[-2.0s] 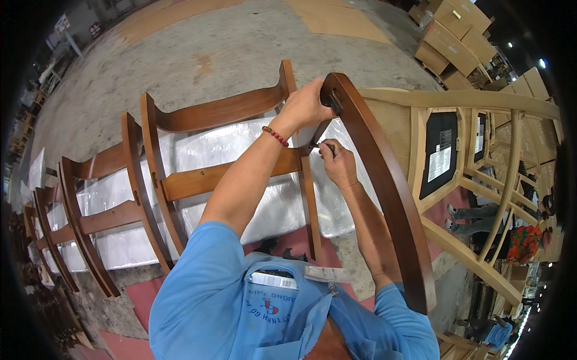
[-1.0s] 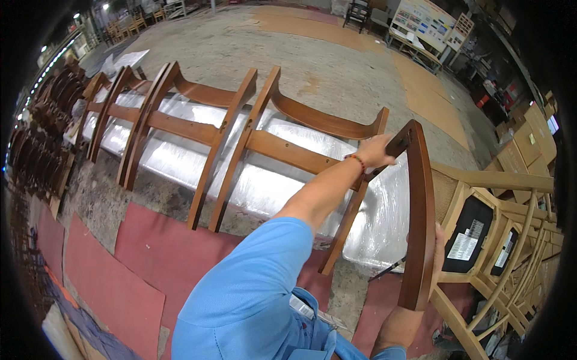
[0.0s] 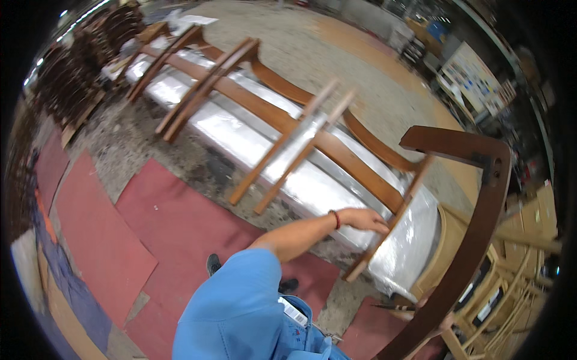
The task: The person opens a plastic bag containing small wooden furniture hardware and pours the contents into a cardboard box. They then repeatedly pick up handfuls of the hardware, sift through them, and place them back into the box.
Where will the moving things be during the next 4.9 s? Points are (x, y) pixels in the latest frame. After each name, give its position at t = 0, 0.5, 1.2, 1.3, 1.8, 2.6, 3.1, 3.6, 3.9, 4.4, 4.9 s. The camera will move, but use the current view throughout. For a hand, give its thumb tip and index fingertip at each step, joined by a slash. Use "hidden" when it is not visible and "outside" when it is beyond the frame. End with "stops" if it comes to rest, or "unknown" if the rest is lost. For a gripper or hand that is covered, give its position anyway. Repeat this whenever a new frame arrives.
L-shaped brown wooden armrest: (487, 211) (125, 158) (99, 212) (101, 216) (84, 152) (100, 57) (121, 56) (122, 57) (130, 58) (137, 64) (135, 63)
thin metal chisel: (392, 308) (189, 196) (130, 125) (123, 116) (111, 92) (120, 64) (130, 64) (136, 63) (124, 77) hidden hidden
wooden mallet: hidden hidden (121, 57) (121, 57) (121, 57) (121, 57) (121, 57) (126, 61) (116, 69) (115, 70) (126, 59)
left hand: (384, 233)/(383, 227) (122, 152)/(121, 150) (96, 205)/(96, 208) (98, 208)/(100, 213) (82, 144)/(82, 147) (102, 50)/(103, 51) (122, 48)/(125, 51) (124, 49)/(127, 52) (131, 50)/(134, 53) (141, 54)/(144, 56) (139, 54)/(142, 52)
right hand: (443, 314)/(438, 291) (163, 200)/(169, 198) (118, 123)/(124, 125) (113, 114)/(119, 115) (101, 92)/(109, 90) (110, 70)/(116, 65) (120, 67)/(125, 63) (125, 67)/(132, 63) (112, 79)/(119, 75) (108, 79)/(116, 76) (122, 66)/(128, 64)

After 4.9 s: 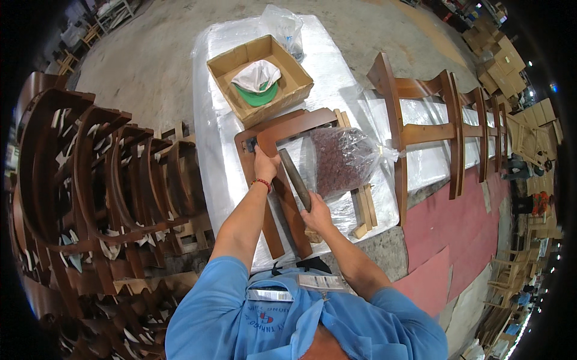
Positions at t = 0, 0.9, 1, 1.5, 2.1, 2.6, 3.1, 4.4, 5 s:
L-shaped brown wooden armrest: (278, 175) (299, 241) stops
L-shaped brown wooden armrest with black bracket: (249, 169) (248, 164) (248, 163) (272, 159) stops
wooden mallet: (301, 191) (300, 200) (302, 198) (303, 193) (309, 217) stops
open cardboard box: (260, 79) (260, 79) (260, 79) (254, 74) (252, 105) (223, 155) (196, 173) (253, 183) (307, 175)
white cap with green brim: (256, 82) (256, 82) (256, 82) (256, 82) (252, 104) (234, 129) (265, 69) stops
clear plastic bag of brown wooden hardware: (343, 159) (343, 159) (343, 159) (343, 159) (343, 159) (343, 159) (343, 159) (343, 164) (461, 158)
left hand: (278, 154)/(261, 144) (259, 154)/(239, 138) (259, 151)/(240, 135) (239, 109)/(239, 115) (225, 170)/(222, 153) (216, 218)/(201, 205) (190, 247)/(186, 237) (230, 256)/(225, 246) (269, 233)/(250, 218)
right hand: (303, 209)/(311, 191) (301, 215)/(310, 207) (302, 215)/(310, 207) (301, 207)/(312, 204) (280, 123)/(300, 115) (255, 135)/(257, 134) (276, 72)/(282, 78) (352, 148)/(352, 145) (467, 143)/(463, 132)

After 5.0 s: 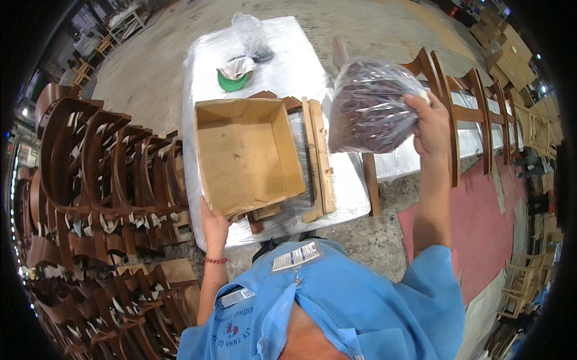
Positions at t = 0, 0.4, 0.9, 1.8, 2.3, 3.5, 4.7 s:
open cardboard box: (248, 156) (281, 151) (269, 131) (269, 150) stops
clear plastic bag of brown wooden hardware: (372, 106) (435, 167) (410, 204) (355, 214) (360, 212) (379, 263) (365, 247)
pale wooden slat jig: (317, 157) (317, 157) (317, 157) (317, 157) (317, 157) (333, 149) (209, 148)
left hand: (217, 208)/(205, 195) (244, 195)/(237, 182) (234, 181)/(236, 178) (230, 206)/(229, 203) (241, 163)/(223, 149) (356, 175)/(348, 175) (229, 188)/(209, 179)
right hand: (407, 98)/(407, 90) (460, 171)/(462, 165) (430, 208)/(431, 206) (375, 223)/(378, 219) (369, 228)/(371, 223) (382, 277)/(386, 272) (381, 270)/(385, 264)

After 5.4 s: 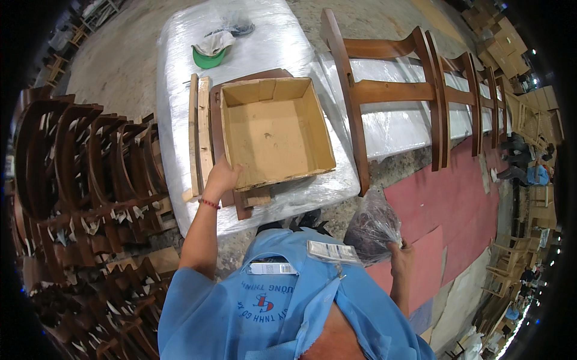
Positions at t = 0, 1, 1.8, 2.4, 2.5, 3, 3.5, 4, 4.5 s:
open cardboard box: (275, 132) (293, 132) (283, 121) (297, 133) stops
clear plastic bag of brown wooden hardware: (372, 229) (387, 223) (321, 161) (219, 159) (219, 160) (208, 157) (216, 159) (219, 162) (219, 163)
left hand: (243, 160)/(234, 155) (256, 170)/(251, 167) (278, 163)/(295, 155) (195, 155)/(217, 151) (194, 154)/(215, 151) (223, 164)/(210, 142) (219, 156)/(222, 157) (219, 155)/(221, 156) (217, 164)/(216, 166)
right hand: (391, 245)/(391, 241) (402, 233)/(401, 227) (363, 152)/(360, 140) (206, 144)/(218, 141) (208, 147)/(221, 146) (233, 156)/(224, 145) (242, 168)/(231, 156) (223, 149)/(213, 145) (217, 155)/(217, 150)

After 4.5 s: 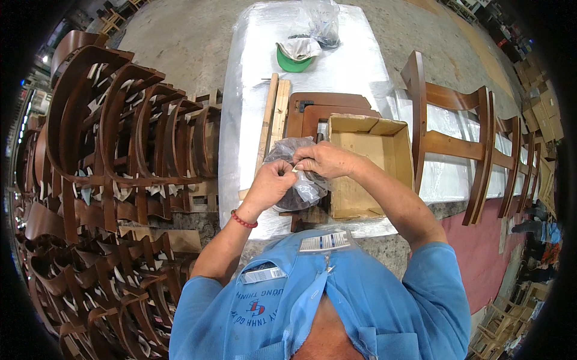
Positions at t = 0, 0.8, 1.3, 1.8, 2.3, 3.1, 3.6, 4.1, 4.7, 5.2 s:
clear plastic bag of brown wooden hardware: (297, 176) (297, 176) (295, 176) (296, 177) (292, 179) (285, 185) (279, 187) stops
left hand: (293, 176)/(292, 178) (287, 177)/(287, 175) (284, 171)/(281, 175) (280, 178)/(275, 174) (284, 174)/(268, 171) (263, 184)/(256, 179) (269, 177)/(253, 180) (276, 222)/(262, 224) (255, 219)/(248, 224) (275, 154)/(255, 165)
right hand: (298, 168)/(296, 163) (302, 165)/(288, 160) (292, 165)/(282, 160) (286, 161)/(280, 159) (285, 162)/(273, 155) (274, 168)/(267, 163) (261, 171)/(258, 164) (262, 152)/(265, 151) (286, 150)/(282, 141) (275, 147)/(286, 145)

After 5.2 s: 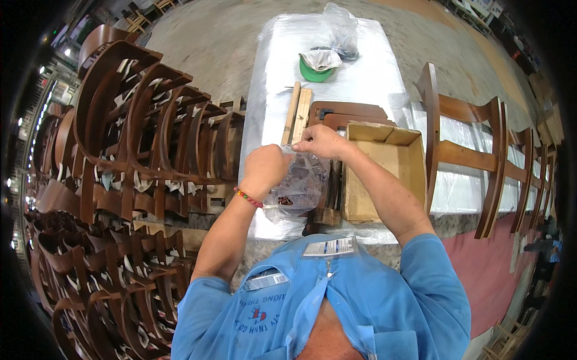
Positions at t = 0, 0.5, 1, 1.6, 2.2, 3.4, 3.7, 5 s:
clear plastic bag of brown wooden hardware: (297, 184) (302, 184) (295, 184) (296, 184) (304, 187) (355, 264) (398, 265) (395, 177)
left hand: (295, 154)/(275, 163) (290, 170)/(289, 179) (299, 190)/(297, 195) (290, 197)/(288, 199) (309, 196)/(295, 217) (287, 322)/(305, 308) (428, 226)/(382, 230) (415, 147)/(396, 153)
right hand: (295, 148)/(305, 147) (325, 119)/(329, 121) (308, 177)/(312, 180) (322, 162)/(328, 161) (322, 144)/(310, 146) (463, 227)/(461, 217) (396, 294)/(392, 296) (407, 236)/(416, 222)

